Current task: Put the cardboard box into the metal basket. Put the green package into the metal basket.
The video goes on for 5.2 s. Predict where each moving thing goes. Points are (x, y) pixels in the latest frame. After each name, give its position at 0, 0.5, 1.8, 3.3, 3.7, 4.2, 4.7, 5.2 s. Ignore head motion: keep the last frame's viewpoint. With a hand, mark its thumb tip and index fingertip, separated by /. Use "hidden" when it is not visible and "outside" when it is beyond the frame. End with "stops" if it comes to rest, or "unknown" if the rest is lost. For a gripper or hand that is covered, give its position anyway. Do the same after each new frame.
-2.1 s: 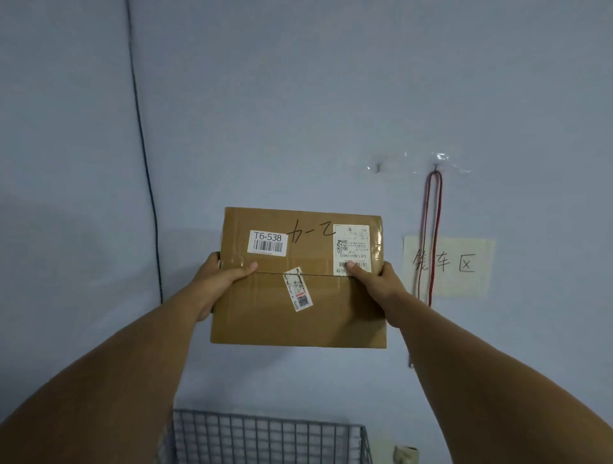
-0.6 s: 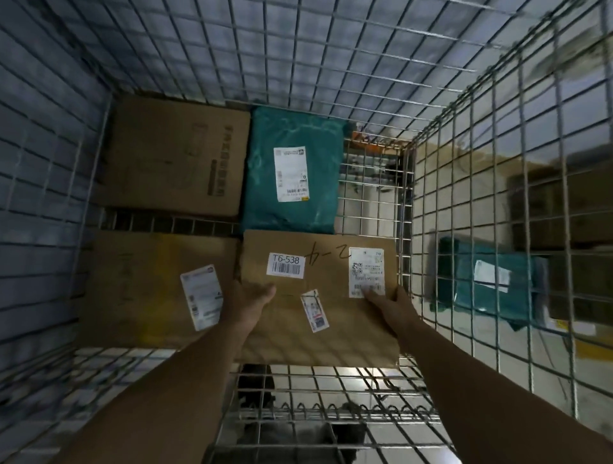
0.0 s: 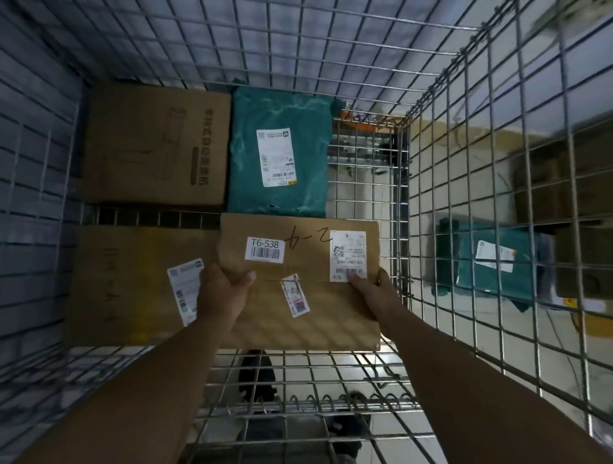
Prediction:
labeled cardboard box marked T6-538: (300, 282) (290, 271) stops
green plastic package: (487, 260) (487, 260) (487, 260) (487, 260) (487, 260) (490, 263) (488, 262) (535, 227)
left hand: (254, 271)/(230, 269) (265, 238)/(247, 210) unknown
right hand: (344, 274)/(358, 269) (367, 230)/(386, 209) unknown

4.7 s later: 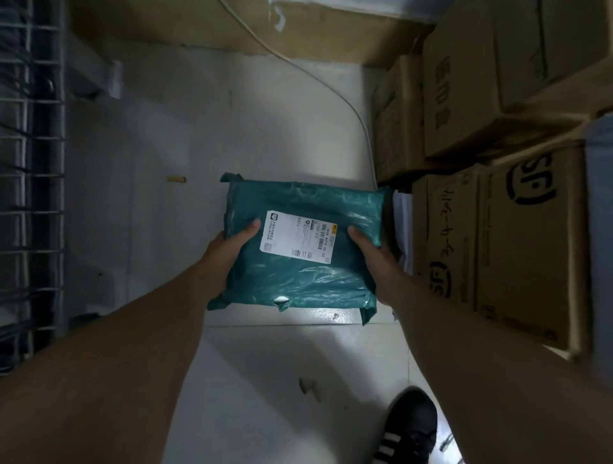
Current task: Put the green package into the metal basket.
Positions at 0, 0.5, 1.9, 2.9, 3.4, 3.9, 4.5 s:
green plastic package: (301, 245) (275, 162) hidden hidden hidden hidden outside
left hand: (265, 221)/(261, 227) (210, 137)/(187, 143) unknown
right hand: (342, 230)/(347, 229) (357, 143)/(367, 139) unknown

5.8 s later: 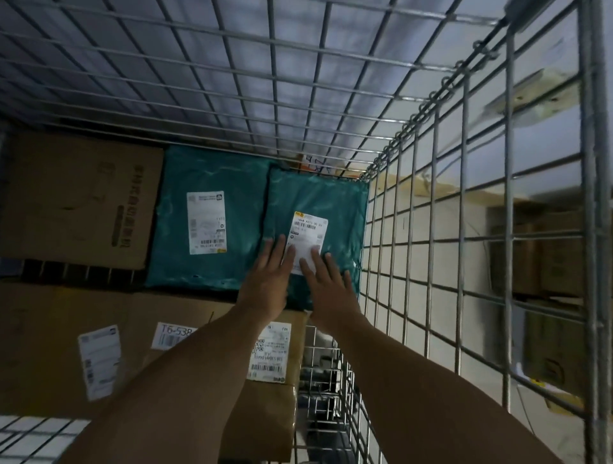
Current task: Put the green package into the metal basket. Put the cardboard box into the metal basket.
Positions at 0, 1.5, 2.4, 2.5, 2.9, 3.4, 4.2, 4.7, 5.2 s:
small plain cardboard box: (579, 254) (579, 254) (579, 254) (579, 254) (579, 254) (579, 254) (579, 254) (590, 252) outside

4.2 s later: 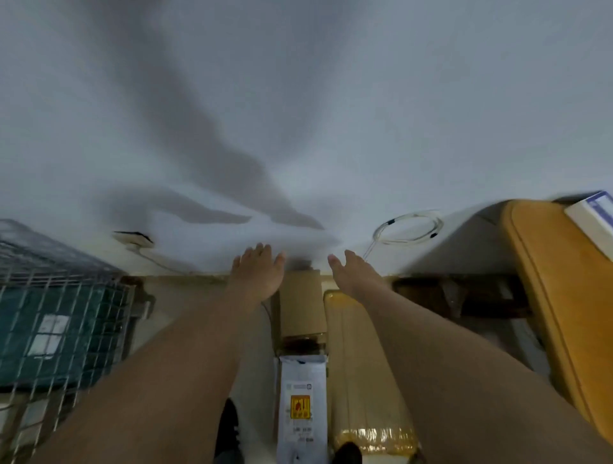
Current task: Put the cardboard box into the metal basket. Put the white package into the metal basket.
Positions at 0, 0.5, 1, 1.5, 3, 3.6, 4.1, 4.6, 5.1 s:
small plain cardboard box: (302, 304) (299, 300) (309, 287) (380, 196) hidden outside outside outside outside
left hand: (281, 252)/(267, 244) (291, 296)/(283, 306) (301, 294)/(291, 288) (339, 219)/(303, 185) unknown
right hand: (331, 253)/(348, 249) (310, 297)/(319, 298) (319, 290)/(326, 284) (403, 213)/(424, 174) unknown

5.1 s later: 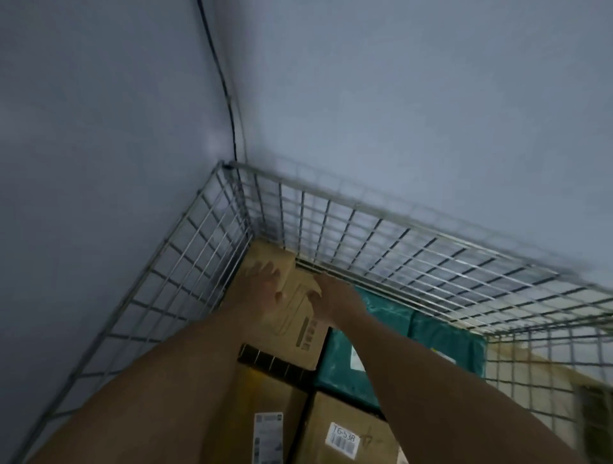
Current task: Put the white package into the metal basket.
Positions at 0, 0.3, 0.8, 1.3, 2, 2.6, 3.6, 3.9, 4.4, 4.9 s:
left hand: (284, 287)/(276, 263) (408, 178)/(371, 136) unknown
right hand: (308, 287)/(315, 271) (482, 183)/(473, 142) unknown

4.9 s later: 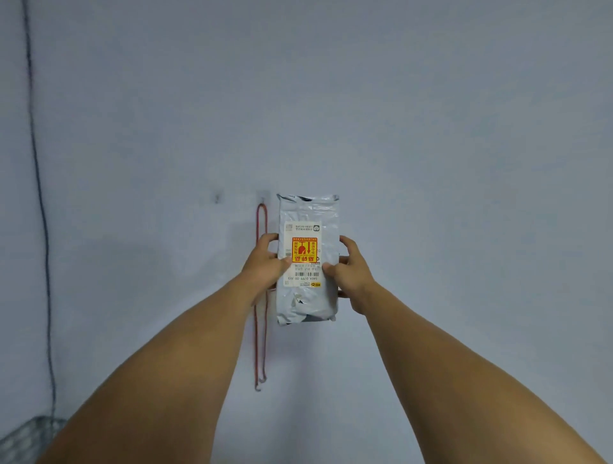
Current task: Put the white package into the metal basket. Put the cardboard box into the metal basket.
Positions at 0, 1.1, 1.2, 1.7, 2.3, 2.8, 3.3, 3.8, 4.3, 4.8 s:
white package with yellow and red sticker: (307, 258) (26, 353) (36, 378) outside outside outside outside hidden hidden hidden
left hand: (291, 260)/(283, 237) (13, 355)/(9, 347) (23, 381)/(20, 375) outside outside outside (78, 407)/(85, 396) (127, 279)/(137, 268) (240, 262)/(256, 248) (399, 292)/(400, 269)
right hand: (327, 267)/(334, 238) (49, 361)/(66, 337) (54, 387)/(72, 363) outside outside outside (104, 402)/(121, 393) (140, 277)/(163, 266) (264, 269)/(295, 253) (483, 311)/(521, 287)

